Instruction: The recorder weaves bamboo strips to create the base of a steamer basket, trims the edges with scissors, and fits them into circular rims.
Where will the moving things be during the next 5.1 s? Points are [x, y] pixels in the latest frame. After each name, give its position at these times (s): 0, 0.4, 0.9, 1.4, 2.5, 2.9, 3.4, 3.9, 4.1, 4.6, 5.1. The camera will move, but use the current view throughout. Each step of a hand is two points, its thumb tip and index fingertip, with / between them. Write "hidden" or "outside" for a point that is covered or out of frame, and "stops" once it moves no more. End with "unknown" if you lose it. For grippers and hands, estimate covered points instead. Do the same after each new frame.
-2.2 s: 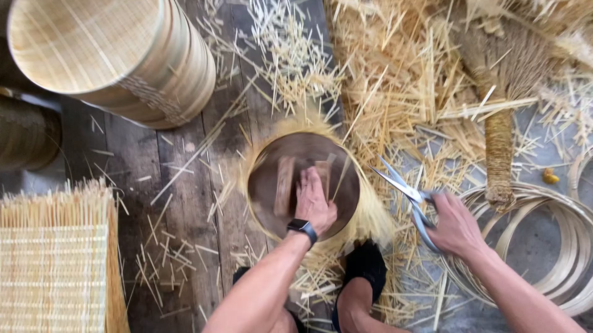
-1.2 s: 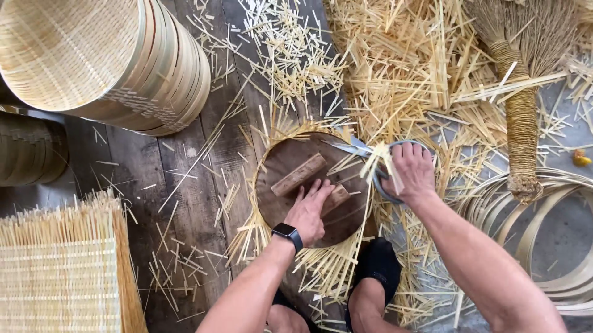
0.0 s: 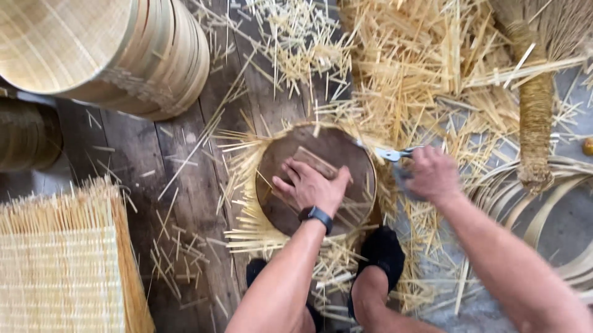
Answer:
large grey-handled scissors: [393, 155] [380, 154] [372, 151] [385, 156] [383, 154] [368, 155] [385, 158] [383, 150] [371, 144] [411, 163] [401, 140]
left hand: [345, 176]/[289, 166] [351, 193]/[298, 163] [347, 216]/[313, 163] [325, 221]/[325, 166] [315, 237]/[337, 209] [346, 172]/[287, 170] [356, 197]/[305, 163] [344, 220]/[324, 163] [343, 223]/[329, 165] [339, 158]/[291, 163] [346, 165]/[291, 155]
right hand: [398, 169]/[413, 158] [388, 165]/[408, 153] [391, 161]/[402, 152] [395, 163]/[409, 157] [401, 157]/[412, 153] [383, 158]/[401, 149] [402, 168]/[411, 161] [398, 159]/[410, 148] [398, 153]/[403, 149] [413, 182]/[434, 168] [404, 161]/[423, 162]

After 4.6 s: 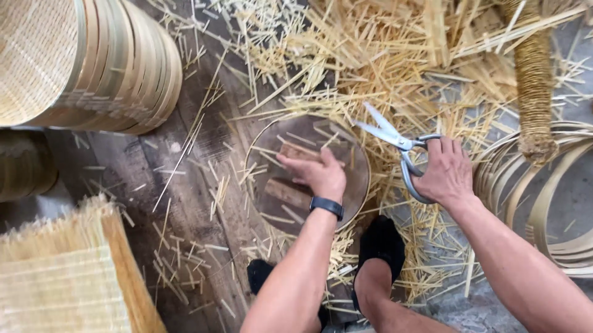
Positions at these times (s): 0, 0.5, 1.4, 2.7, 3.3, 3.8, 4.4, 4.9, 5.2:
large grey-handled scissors: [403, 143] [391, 119] [393, 147] stops
round wooden mold with two handles: [308, 175] [310, 174] [316, 180] [315, 173] [294, 177] [341, 183] [318, 177] [295, 171] [295, 171]
round woven bamboo tray with rim: [308, 175] [310, 173] [317, 179] [313, 174] [291, 181] [319, 176] [254, 173] [291, 175] [287, 133]
left hand: [326, 147]/[277, 157] [334, 153]/[275, 149] [338, 119]/[329, 115] [262, 201]/[268, 200] [278, 226]/[277, 222] [292, 220]/[279, 179] [169, 158]/[177, 183] [362, 178]/[350, 159] [314, 206]/[323, 181]
right hand: [407, 163]/[429, 146] [396, 141]/[417, 141] [373, 169]/[379, 169] [384, 176]/[378, 171] [348, 192]/[367, 155] [348, 187]/[347, 166] [357, 222]/[342, 207] [369, 229]/[358, 218] [366, 226]/[357, 219]

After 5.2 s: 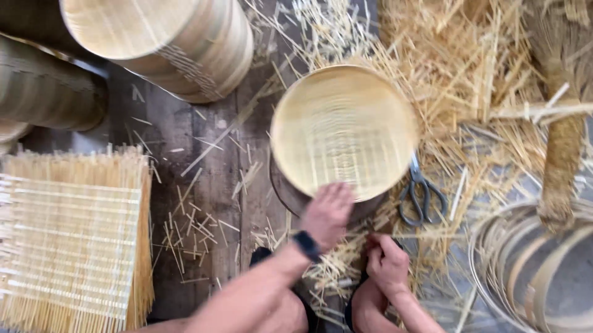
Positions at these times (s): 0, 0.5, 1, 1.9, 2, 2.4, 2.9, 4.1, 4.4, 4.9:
round woven bamboo tray with rim: [344, 133] outside outside [122, 29] stops
square woven bamboo mat: [69, 242] [69, 242] [69, 242] [57, 232] outside [316, 122] [339, 169] [342, 159] [343, 159] [346, 152]
left hand: [336, 210]/[352, 190] [143, 44]/[160, 45] [155, 60]/[164, 51] [67, 259]/[64, 259] [37, 266]/[33, 262] [280, 226]/[297, 199] [310, 190]/[280, 165] [333, 235]/[347, 184] [327, 220]/[346, 184] [342, 230]/[353, 185]
right hand: [377, 243]/[371, 235] [377, 245]/[369, 237] [377, 245]/[368, 236] [380, 246]/[372, 238] [381, 246]/[373, 237] [440, 210]/[421, 204] [424, 179]/[411, 187] [377, 191]/[404, 171] [380, 189]/[406, 167] [442, 204]/[476, 189]

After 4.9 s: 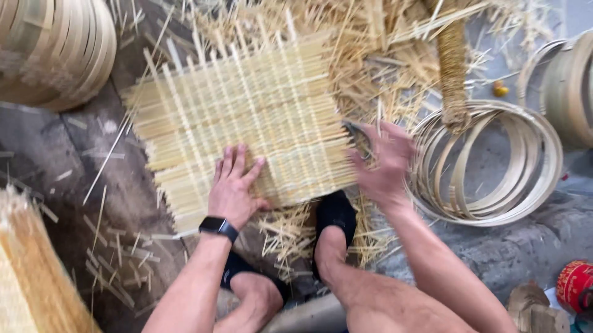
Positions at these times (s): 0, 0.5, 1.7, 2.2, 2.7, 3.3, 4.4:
square woven bamboo mat: [243, 128] [243, 130] [248, 129] [244, 125] [229, 137] stops
thin bamboo hoop: hidden [476, 172] [477, 168] [477, 130] [476, 59] [263, 98] [260, 96]
left hand: [267, 208]/[262, 159] [269, 210]/[264, 158] [270, 205]/[264, 155] [266, 201]/[262, 151] [241, 144]/[239, 134] [146, 136]/[173, 145] [162, 171]/[197, 190]
right hand: [345, 149]/[367, 126] [537, 184]/[573, 179] [509, 145]/[545, 140] unknown

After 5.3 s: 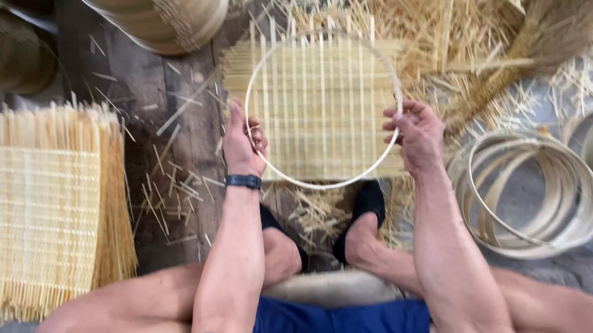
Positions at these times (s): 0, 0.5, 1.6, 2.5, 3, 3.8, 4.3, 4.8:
square woven bamboo mat: [320, 109] [320, 109] [320, 109] [320, 102] [319, 115] [322, 112] [319, 125] [313, 126]
thin bamboo hoop: [323, 109] [317, 117] [316, 112] [321, 119] [319, 131] [319, 128] [320, 136] [311, 127]
left hand: [238, 108]/[248, 103] [254, 126]/[251, 118] [256, 129]/[252, 127] [310, 69]/[315, 69] [312, 68]/[299, 82] [284, 55]/[273, 56] [264, 87]/[265, 106] [247, 98]/[242, 104]
right hand: [394, 111]/[398, 101] [377, 114]/[382, 104] [378, 115]/[382, 115] [332, 95]/[328, 77] [335, 64]/[339, 66] [289, 59]/[285, 64] [272, 78]/[285, 84] [478, 120]/[482, 119]

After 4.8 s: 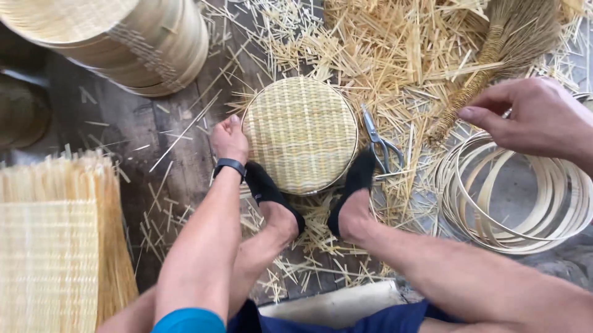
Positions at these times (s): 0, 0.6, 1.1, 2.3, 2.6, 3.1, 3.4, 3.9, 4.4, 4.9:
large grey-handled scissors: [374, 139] [374, 139] [374, 139] [374, 139] [373, 149] [402, 170] [371, 158] [362, 134] [371, 140] [371, 135]
square woven bamboo mat: [300, 135] [295, 138] [312, 158] [314, 161] [304, 163] [308, 160] [308, 160] [306, 159] [305, 167] [303, 157]
thin bamboo hoop: [300, 136] [296, 139] [313, 159] [313, 159] [303, 162] [306, 158] [307, 158] [306, 157] [306, 164] [306, 155]
left hand: [234, 114]/[231, 121] [233, 132]/[233, 140] [234, 144]/[246, 139] [301, 170]/[290, 132] [332, 171]/[311, 139] [327, 174]/[325, 138] [329, 174]/[325, 136] [324, 177]/[324, 138] [311, 188]/[329, 153] [322, 187]/[324, 161]
right hand: [454, 115]/[459, 113] [345, 135]/[351, 138] [394, 125]/[378, 133] [393, 139]/[398, 134] [379, 178]/[398, 159] [393, 193]/[410, 195] [373, 173]/[391, 167] [373, 145]/[387, 141] [382, 142]/[389, 140] [376, 147]/[393, 145]

